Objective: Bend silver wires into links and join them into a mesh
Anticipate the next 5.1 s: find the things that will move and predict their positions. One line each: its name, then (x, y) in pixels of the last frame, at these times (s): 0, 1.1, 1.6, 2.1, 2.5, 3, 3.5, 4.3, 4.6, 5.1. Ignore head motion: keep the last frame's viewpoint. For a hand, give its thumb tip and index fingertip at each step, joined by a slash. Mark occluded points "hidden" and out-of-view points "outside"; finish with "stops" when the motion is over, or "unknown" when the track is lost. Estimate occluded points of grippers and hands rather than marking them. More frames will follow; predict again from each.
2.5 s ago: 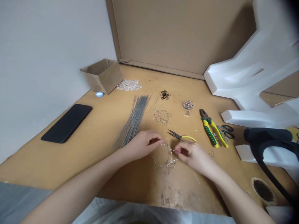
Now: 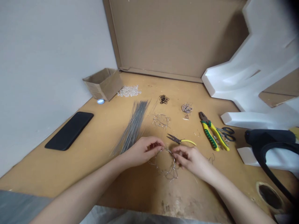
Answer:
silver wire mesh ring: (166, 163) (163, 168) (162, 171) (160, 171) (161, 170) (161, 170) (161, 171) (159, 169) stops
left hand: (162, 148)/(164, 150) (154, 150)/(149, 153) (156, 151)/(150, 155) (157, 147)/(148, 156) (156, 145)/(146, 154) (156, 145)/(147, 155) (157, 148)/(147, 157) (156, 141)/(147, 147) (153, 136)/(146, 144) (152, 136)/(148, 143)
right hand: (175, 155)/(171, 155) (159, 152)/(159, 154) (160, 155)/(159, 156) (159, 155)/(157, 156) (161, 155)/(161, 151) (165, 154)/(165, 156) (164, 155)/(164, 157) (170, 144)/(170, 150) (186, 132)/(183, 134) (197, 129)/(195, 131)

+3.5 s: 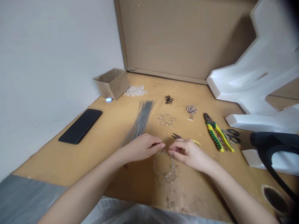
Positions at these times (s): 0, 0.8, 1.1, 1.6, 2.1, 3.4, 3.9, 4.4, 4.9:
yellow-handled needle-nose pliers: (181, 138) (181, 138) (181, 138) (181, 138) (181, 138) (184, 141) (179, 133) (175, 138) (175, 137)
left hand: (164, 145)/(155, 153) (163, 138)/(154, 144) (160, 134)/(153, 141) (159, 134)/(155, 140) (155, 128)/(151, 134) (160, 130)/(162, 129) stops
right hand: (170, 152)/(170, 154) (177, 142)/(176, 148) (191, 132)/(189, 133) (202, 129)/(200, 131) (182, 131)/(185, 131) (193, 153)/(186, 139) (180, 138)/(178, 138) (173, 142)/(172, 143) (174, 141)/(176, 146)

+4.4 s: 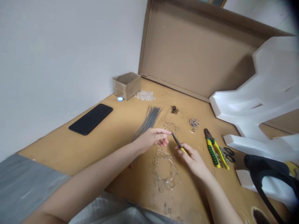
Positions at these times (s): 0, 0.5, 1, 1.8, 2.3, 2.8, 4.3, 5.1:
yellow-handled needle-nose pliers: (180, 146) (180, 146) (179, 146) (177, 141) (179, 140) (179, 141) (182, 144) (180, 145)
short bent silver wire link: (171, 133) (171, 134) (168, 133) (163, 130) (167, 130) (167, 133) (168, 135) (168, 136)
left hand: (169, 136)/(171, 135) (169, 137)/(172, 136) (168, 136)/(170, 136) (163, 128)/(166, 133) (167, 132)/(171, 133) (166, 132)/(171, 133) (168, 135)/(173, 139) (168, 135)/(172, 139)
right hand: (179, 150)/(176, 151) (179, 150)/(179, 154) (179, 149)/(180, 149) (180, 147)/(179, 137) (178, 145)/(172, 140) (179, 145)/(173, 140) (183, 151)/(176, 146) (184, 151)/(177, 145)

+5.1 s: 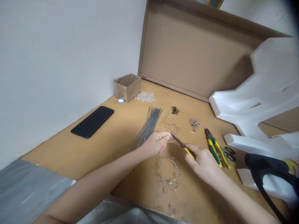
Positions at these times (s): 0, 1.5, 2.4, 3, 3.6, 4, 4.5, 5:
short bent silver wire link: (171, 138) (168, 131) (175, 148) (179, 149) (180, 153) (183, 158) hidden hidden
left hand: (170, 136)/(175, 141) (166, 132)/(170, 134) (175, 150)/(172, 150) (179, 149)/(176, 152) (178, 154)/(176, 153) (177, 157)/(173, 159) (173, 155)/(171, 158) (170, 153)/(170, 157)
right hand: (187, 152)/(179, 146) (185, 154)/(180, 147) (178, 150)/(174, 152) (183, 151)/(177, 150) (185, 153)/(182, 154) (187, 159)/(185, 159) (182, 161)/(182, 165) (179, 160)/(176, 164)

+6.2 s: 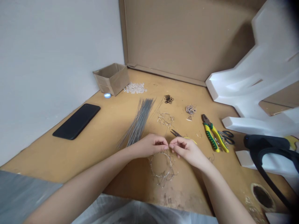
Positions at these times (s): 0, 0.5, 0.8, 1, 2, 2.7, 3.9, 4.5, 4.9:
silver wire mesh ring: (162, 167) (164, 167) (166, 165) (166, 163) (168, 162) (166, 163) stops
yellow-handled needle-nose pliers: (180, 137) (180, 137) (180, 137) (182, 139) (208, 123) (181, 154) stops
right hand: (170, 146)/(170, 149) (170, 144)/(170, 148) (184, 141)/(182, 139) (189, 149)/(186, 139) (204, 130)/(200, 126) (186, 158)/(187, 159) (184, 155)/(185, 155) (184, 155)/(185, 156) (183, 156)/(185, 158)

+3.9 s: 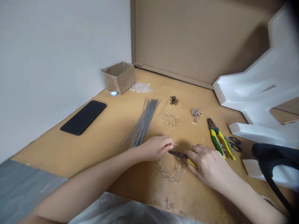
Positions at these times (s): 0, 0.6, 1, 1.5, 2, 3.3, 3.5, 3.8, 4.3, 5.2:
silver wire mesh ring: (169, 166) (169, 166) (168, 166) (171, 162) (171, 162) (171, 160) (172, 160) (173, 162) (171, 164) (169, 165)
yellow-handled needle-nose pliers: (185, 157) (185, 157) (185, 158) (195, 148) (186, 148) (188, 147) (191, 150) (188, 156) (185, 155) (185, 156)
left hand: (172, 146)/(171, 150) (173, 147)/(171, 150) (173, 147)/(171, 150) (169, 144)/(169, 146) (169, 147)/(170, 145) (172, 143)/(172, 143) (173, 142)/(172, 144) (173, 144)/(173, 146) stops
right hand: (189, 159)/(190, 160) (189, 160)/(190, 160) (188, 161)/(190, 162) (192, 153)/(189, 150) (182, 152)/(180, 151) (183, 151)/(181, 149) (188, 154)/(185, 150) (191, 158)/(188, 154) (188, 157)/(186, 154) (187, 158)/(188, 160)

